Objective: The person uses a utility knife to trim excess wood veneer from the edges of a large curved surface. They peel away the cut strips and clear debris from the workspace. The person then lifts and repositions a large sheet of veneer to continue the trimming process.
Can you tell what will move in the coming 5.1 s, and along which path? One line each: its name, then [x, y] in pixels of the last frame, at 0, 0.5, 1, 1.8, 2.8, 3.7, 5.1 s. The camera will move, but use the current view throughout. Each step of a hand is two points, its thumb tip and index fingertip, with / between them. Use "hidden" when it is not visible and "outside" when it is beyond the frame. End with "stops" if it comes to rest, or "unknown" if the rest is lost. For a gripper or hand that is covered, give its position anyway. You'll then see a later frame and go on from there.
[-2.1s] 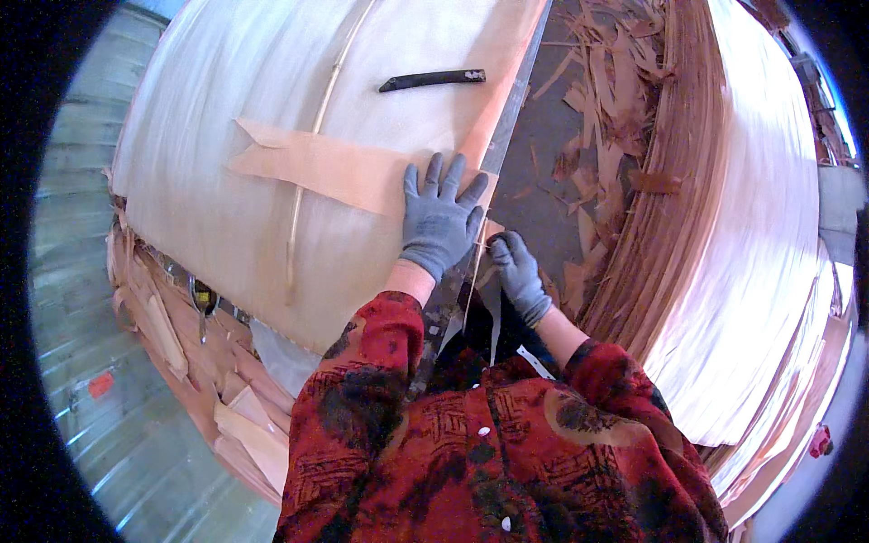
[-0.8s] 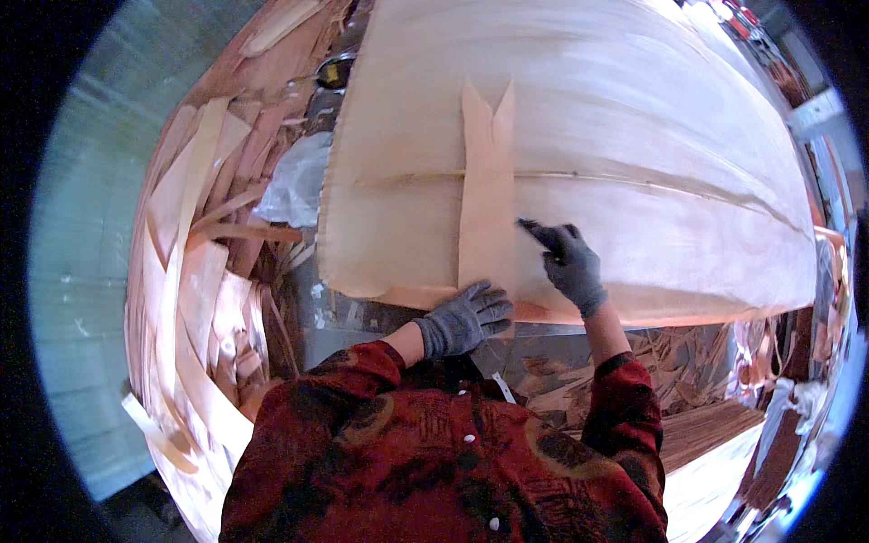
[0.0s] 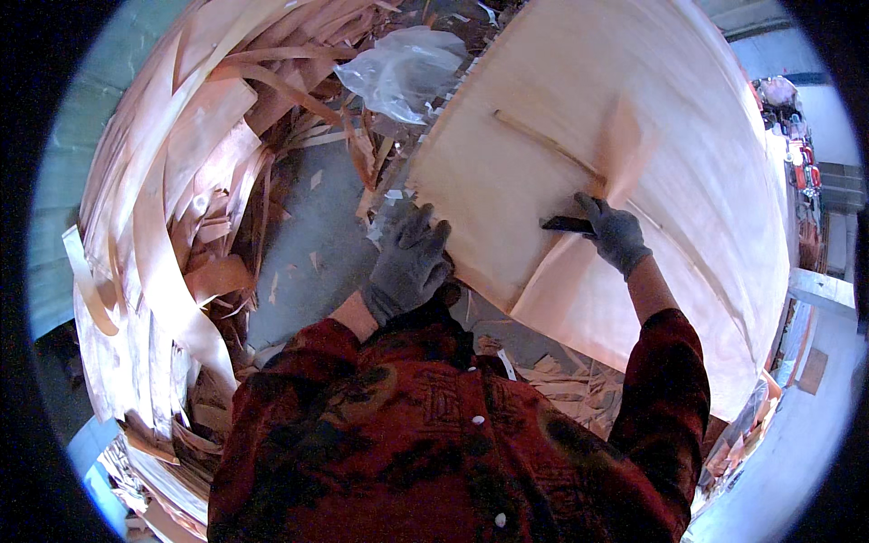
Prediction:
black utility knife: [570, 225] [555, 237] [602, 230] [498, 287] [497, 290] [554, 255] [440, 185]
veneer strip with forked end: [591, 210] [508, 265] [515, 206] [520, 259] [515, 269] [512, 269] [484, 266]
left hand: [442, 267]/[451, 227] [363, 260]/[360, 241] [357, 277]/[341, 238] [408, 238]/[418, 206] [441, 238]/[448, 201] [446, 253]/[446, 205] [448, 240]/[432, 197]
right hand: [594, 228]/[588, 215] [551, 264]/[554, 267] [582, 243]/[584, 243] [508, 294]/[512, 278] [504, 297]/[505, 287] [547, 266]/[557, 260] [452, 201]/[458, 192]

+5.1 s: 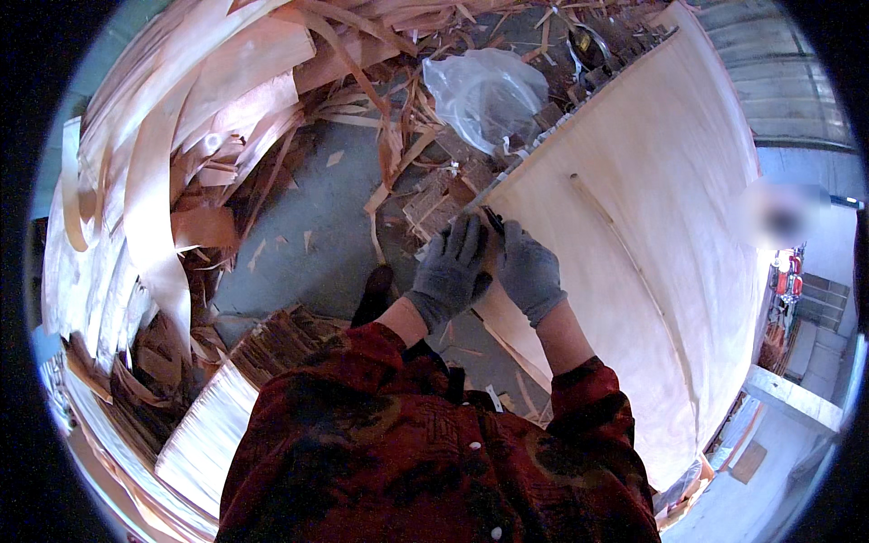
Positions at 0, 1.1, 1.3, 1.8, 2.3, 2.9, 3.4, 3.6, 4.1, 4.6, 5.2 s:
black utility knife: [496, 224] [515, 282] [514, 279] [514, 319] [510, 339] [514, 390] [569, 336] [588, 410] [510, 296] [535, 302] [542, 307]
veneer strip with forked end: [513, 315] [508, 310] [533, 294] [547, 329] [556, 346] [561, 348] [560, 328] [589, 398] [613, 431] hidden hidden
left hand: [483, 278]/[483, 233] [482, 278]/[486, 233] [488, 282]/[509, 248] [484, 274]/[502, 242] [490, 295]/[500, 235] [485, 294]/[494, 228] [484, 290]/[485, 219] [482, 290]/[484, 219] [474, 239]/[492, 215] [467, 257]/[491, 241] [437, 113]/[442, 110]
right hand: [503, 244]/[511, 237] [520, 299]/[526, 297] [522, 301]/[527, 298] [518, 345]/[525, 339] [514, 362]/[520, 356] [509, 410]/[522, 392] [561, 351]/[573, 346] [583, 416]/[589, 408] [519, 313]/[524, 291] [542, 339]/[568, 320] [550, 223]/[563, 211]

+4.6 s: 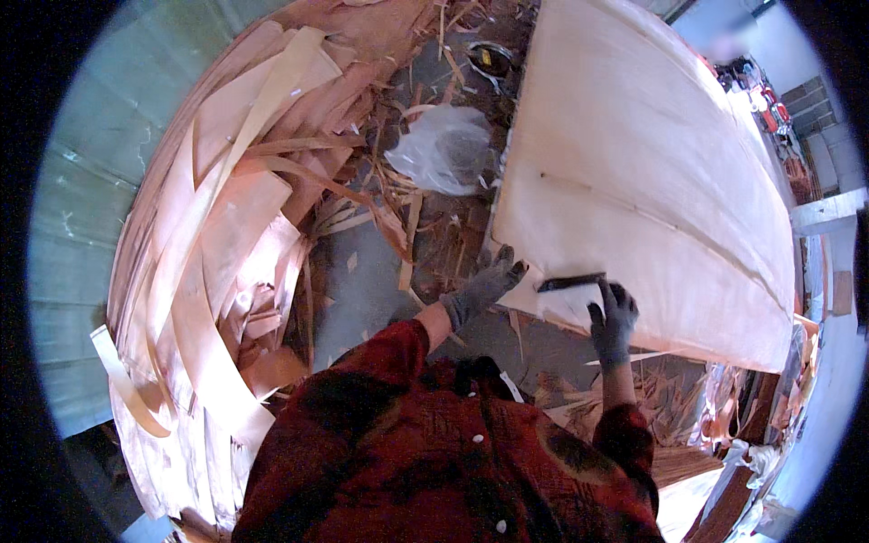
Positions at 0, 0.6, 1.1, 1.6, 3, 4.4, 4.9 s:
left hand: [502, 280]/[513, 258] [419, 189]/[420, 184] [405, 129]/[401, 128] [445, 138]/[451, 130] [413, 115]/[421, 115] [398, 169]/[402, 171] [396, 159]/[400, 171]
right hand: [591, 306]/[601, 280] [546, 219]/[549, 205] [545, 214]/[550, 202] [546, 217]/[552, 200] [433, 175]/[462, 168] [424, 199]/[430, 183] [414, 207]/[419, 201]

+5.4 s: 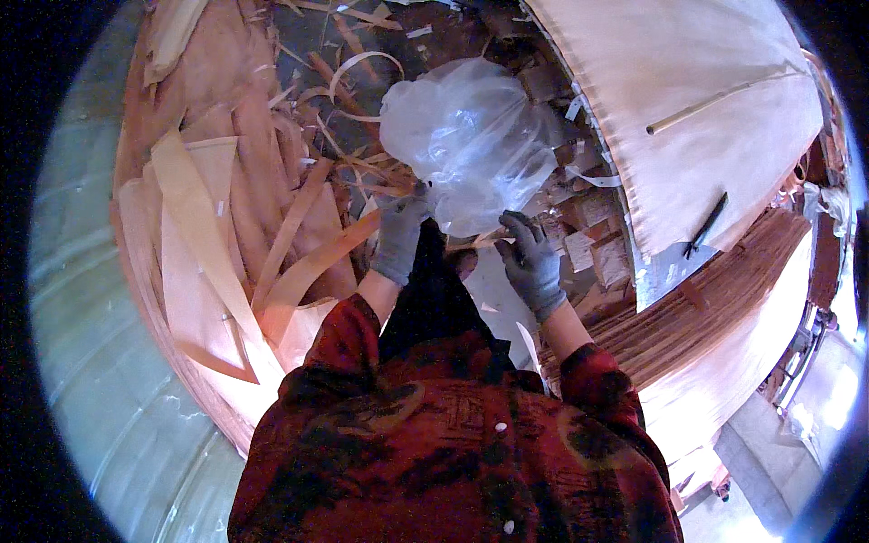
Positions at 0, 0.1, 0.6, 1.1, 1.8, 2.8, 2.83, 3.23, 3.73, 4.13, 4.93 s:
left hand: [421, 187]/[430, 202] [425, 185]/[432, 204] [451, 208]/[446, 224] [448, 233]/[430, 238] [443, 181]/[427, 159] [474, 168]/[477, 132] [470, 169]/[472, 131] [451, 176]/[442, 135] [457, 166]/[443, 117] [432, 157]/[363, 128] [456, 181]/[394, 137]
right hand: [501, 244]/[506, 221] [492, 247]/[504, 216] [495, 230]/[503, 214] [482, 191]/[500, 193] [499, 196]/[490, 200] [505, 202]/[494, 204] [506, 201]/[494, 204] [506, 202]/[495, 206] [508, 206]/[499, 208] [520, 207]/[507, 209] [504, 208]/[495, 210]

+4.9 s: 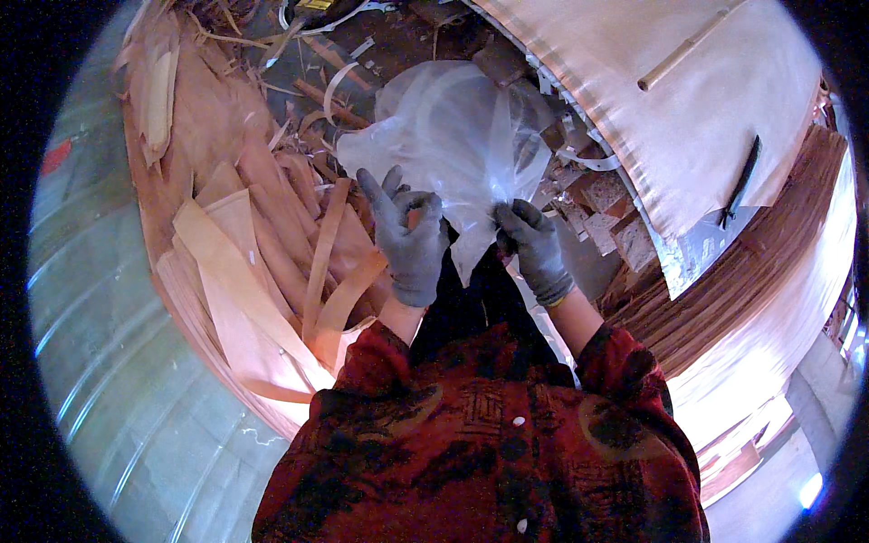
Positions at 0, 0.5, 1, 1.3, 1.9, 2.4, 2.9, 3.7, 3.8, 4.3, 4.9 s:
translucent plastic bag: [451, 147] [447, 144] [446, 144] [448, 144] [455, 135] [459, 136] [446, 135] [449, 120] [453, 119] stops
left hand: [437, 202]/[363, 174] [418, 207]/[354, 182] [412, 209]/[330, 178] [447, 202]/[389, 148] [455, 173]/[415, 116] [455, 163]/[381, 112] [462, 195]/[429, 141] [494, 163]/[464, 120] [497, 159]/[471, 117] [469, 170]/[418, 121] [476, 179]/[454, 129]
right hand: [502, 212]/[494, 214] [497, 219]/[500, 195] [485, 195]/[479, 193] [479, 205]/[475, 204] [482, 199]/[478, 197] [492, 195]/[488, 193] [511, 184]/[506, 190] [512, 185]/[505, 189] [514, 181]/[507, 188] [513, 179]/[511, 183] [507, 195]/[504, 195]

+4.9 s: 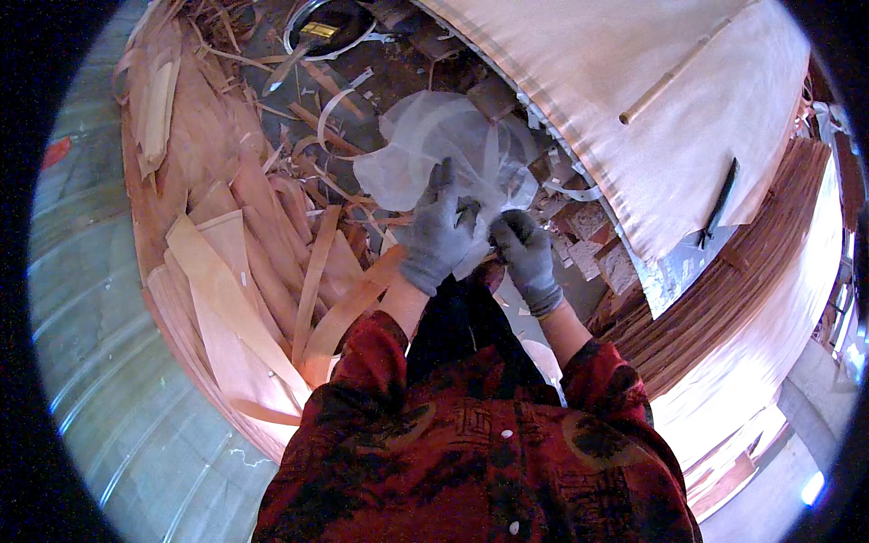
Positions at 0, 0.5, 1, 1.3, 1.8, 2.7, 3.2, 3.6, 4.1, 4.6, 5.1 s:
thin white tape strip: hidden hidden hidden hidden hidden [470, 215] [327, 293] [365, 393] [441, 274] [332, 55] [307, 72]
left hand: [466, 209]/[447, 161] [456, 218]/[440, 171] [462, 225]/[432, 182] [459, 219]/[440, 178] [459, 197]/[427, 161] [460, 222]/[431, 179] [279, 459]/[182, 319] [329, 411]/[299, 378] [430, 277]/[419, 201] [322, 67]/[340, 51] [294, 88]/[298, 87]
right hand: [496, 225]/[493, 224] [490, 225]/[486, 227] [487, 227]/[482, 232] [474, 239]/[470, 238] [472, 228]/[469, 228] [491, 222]/[488, 221] [508, 226]/[470, 240] [450, 259]/[427, 260] [468, 301]/[458, 284] [318, 53]/outside [330, 80]/[311, 67]

